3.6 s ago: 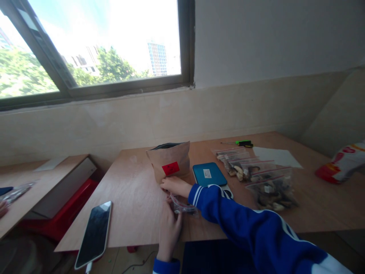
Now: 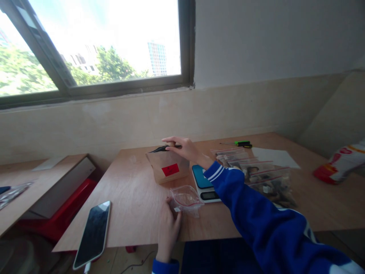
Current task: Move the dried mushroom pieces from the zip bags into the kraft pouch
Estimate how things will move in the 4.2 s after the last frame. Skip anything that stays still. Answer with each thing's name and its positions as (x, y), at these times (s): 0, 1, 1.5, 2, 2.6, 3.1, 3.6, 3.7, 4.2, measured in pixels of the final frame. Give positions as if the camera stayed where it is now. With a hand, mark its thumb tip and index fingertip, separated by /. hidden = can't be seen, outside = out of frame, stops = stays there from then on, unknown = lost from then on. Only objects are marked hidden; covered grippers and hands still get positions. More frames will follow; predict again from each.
clear zip bag with red seal: (185, 199) (185, 199) (185, 199) (172, 197) (183, 206) (192, 197) (195, 202) (194, 199) (164, 209)
left hand: (177, 209)/(171, 199) (177, 209)/(172, 199) (177, 209)/(172, 199) (171, 206)/(162, 200) (162, 202)/(164, 204) (163, 200)/(167, 198) (169, 204)/(162, 200) (166, 203)/(160, 198) (152, 206)/(148, 201)
right hand: (167, 147)/(162, 142) (164, 142)/(167, 148) (167, 137)/(168, 135) (186, 203)/(187, 183) (195, 204)/(195, 205) (202, 199)/(201, 202) (210, 194)/(204, 204) (211, 194)/(204, 202) (228, 191)/(226, 187)

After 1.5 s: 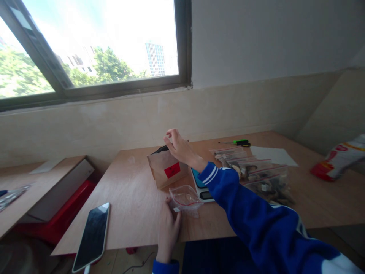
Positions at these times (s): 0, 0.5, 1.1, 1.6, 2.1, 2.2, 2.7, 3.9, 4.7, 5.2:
clear zip bag with red seal: (185, 199) (171, 197) (180, 206) (187, 197) (188, 203) (187, 200) (159, 211) (145, 198) stops
clear zip bag with red seal: (271, 188) (271, 188) (271, 188) (271, 188) (271, 188) (271, 188) (271, 188) (277, 186) (207, 211) (199, 209)
left hand: (177, 209)/(172, 199) (170, 206)/(161, 200) (161, 202)/(163, 204) (162, 201)/(166, 198) (168, 205)/(162, 201) (165, 204)/(160, 198) (151, 207)/(147, 201) (165, 185)/(155, 176) (196, 209)/(192, 204) (208, 208)/(204, 222)
right hand: (165, 137)/(166, 135) (185, 203)/(186, 183) (195, 204)/(194, 205) (201, 198)/(200, 202) (209, 194)/(203, 203) (210, 193)/(203, 201) (227, 191)/(225, 186) (279, 190)/(277, 190) (236, 224)/(220, 220) (212, 220)/(208, 218)

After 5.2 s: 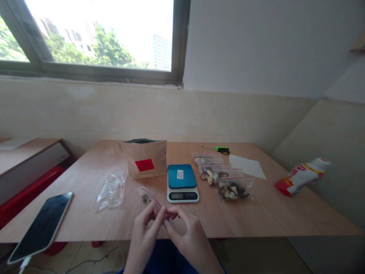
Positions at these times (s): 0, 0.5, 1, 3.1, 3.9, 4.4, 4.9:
clear zip bag with red seal: (157, 208) (181, 203) (177, 208) (140, 194) (142, 194) (142, 193) (137, 194)
tan dried mushroom piece: hidden hidden hidden (157, 164) (140, 149) hidden hidden
left hand: (166, 209)/(160, 222) (169, 216)/(163, 232) (162, 212)/(167, 204) (130, 197)/(140, 195) unknown
right hand: (167, 220)/(164, 218) (201, 197)/(202, 201) (196, 194)/(197, 197) (158, 169)/(158, 161) (143, 150)/(139, 150) (140, 155)/(140, 157) (148, 187)/(138, 188)

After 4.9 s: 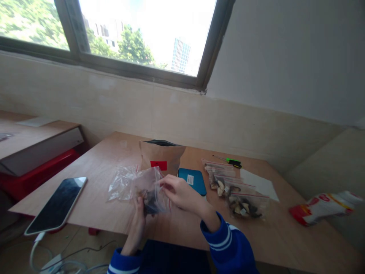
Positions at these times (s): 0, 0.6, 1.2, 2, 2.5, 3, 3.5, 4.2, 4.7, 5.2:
clear zip bag with red seal: (151, 192) (156, 199) (147, 194) (139, 192) (141, 193) (145, 193) (149, 195) (147, 198) (147, 197) (144, 196)
tan dried mushroom piece: hidden (152, 195) (164, 185) (162, 142) hidden hidden hidden hidden hidden hidden
pale dried mushroom piece: hidden hidden hidden hidden hidden hidden (143, 196) (143, 200) (147, 200) (160, 184)
left hand: (141, 195)/(150, 194) (143, 195)/(152, 192) (135, 194)/(147, 198) (125, 195)/(138, 194) (128, 195)/(142, 198) (128, 196)/(141, 191) (133, 197)/(147, 189) (129, 197)/(140, 194) (129, 197)/(140, 197) unknown
right hand: (164, 187)/(155, 187) (150, 202)/(149, 193) (165, 189)/(167, 180) (167, 142)/(156, 136) (162, 136)/(157, 132) (158, 169)/(154, 168) (146, 204)/(143, 192) (141, 204)/(145, 203) (147, 206)/(147, 204) (161, 185)/(159, 180)

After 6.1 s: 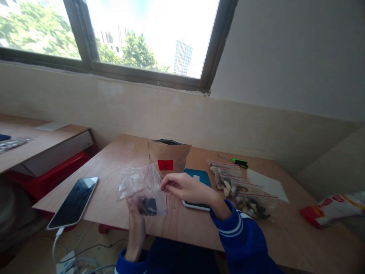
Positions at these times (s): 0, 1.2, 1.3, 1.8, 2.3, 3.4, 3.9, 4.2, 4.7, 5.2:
clear zip bag with red seal: (148, 193) (151, 193) (149, 191) (150, 191) (150, 192) (148, 190) (150, 186) (152, 187) (151, 201) (155, 190)
dark-capped mushroom with brown stem: (149, 205) (168, 174) (172, 159) (170, 140) hidden hidden hidden hidden hidden hidden
small black mushroom fragment: hidden (164, 208) (162, 205) (163, 203) (164, 203) (176, 138) hidden hidden hidden hidden
left hand: (130, 197)/(147, 193) (132, 189)/(142, 187) (131, 189)/(142, 187) (132, 191)/(143, 188) (132, 191)/(142, 189) (129, 190)/(139, 186) (134, 191)/(140, 184) (137, 191)/(134, 182) (132, 187)/(130, 188) (147, 195)/(145, 191)
right hand: (166, 186)/(161, 191) (172, 169)/(171, 167) (176, 156)/(175, 155) (174, 140)/(167, 141) (172, 147)/(166, 146) (171, 140)/(170, 139) (175, 172)/(173, 163) (154, 204)/(161, 191) (155, 217)/(158, 213) (167, 200)/(167, 203)

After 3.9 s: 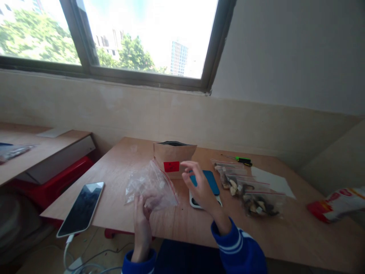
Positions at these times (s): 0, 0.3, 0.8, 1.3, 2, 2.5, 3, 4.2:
clear zip bag with red seal: (156, 189) (159, 189) (159, 203) (162, 192) (136, 186) (140, 186) stops
clear zip bag of dried mushrooms: (263, 204) (263, 204) (263, 204) (263, 204) (273, 204) (279, 212) (224, 206) (208, 218)
left hand: (143, 194)/(148, 187) (146, 194)/(142, 186) (141, 191)/(139, 191) (156, 198)/(153, 194) (127, 184)/(117, 178) (147, 187)/(146, 180) (189, 196)/(193, 211) (190, 206)/(184, 218)
right hand: (184, 174)/(181, 165) (164, 207)/(170, 193) (165, 220)/(167, 215) (177, 202)/(176, 205) (239, 199)/(239, 196) (269, 216)/(268, 211) (218, 219)/(211, 214) (207, 234)/(193, 219)

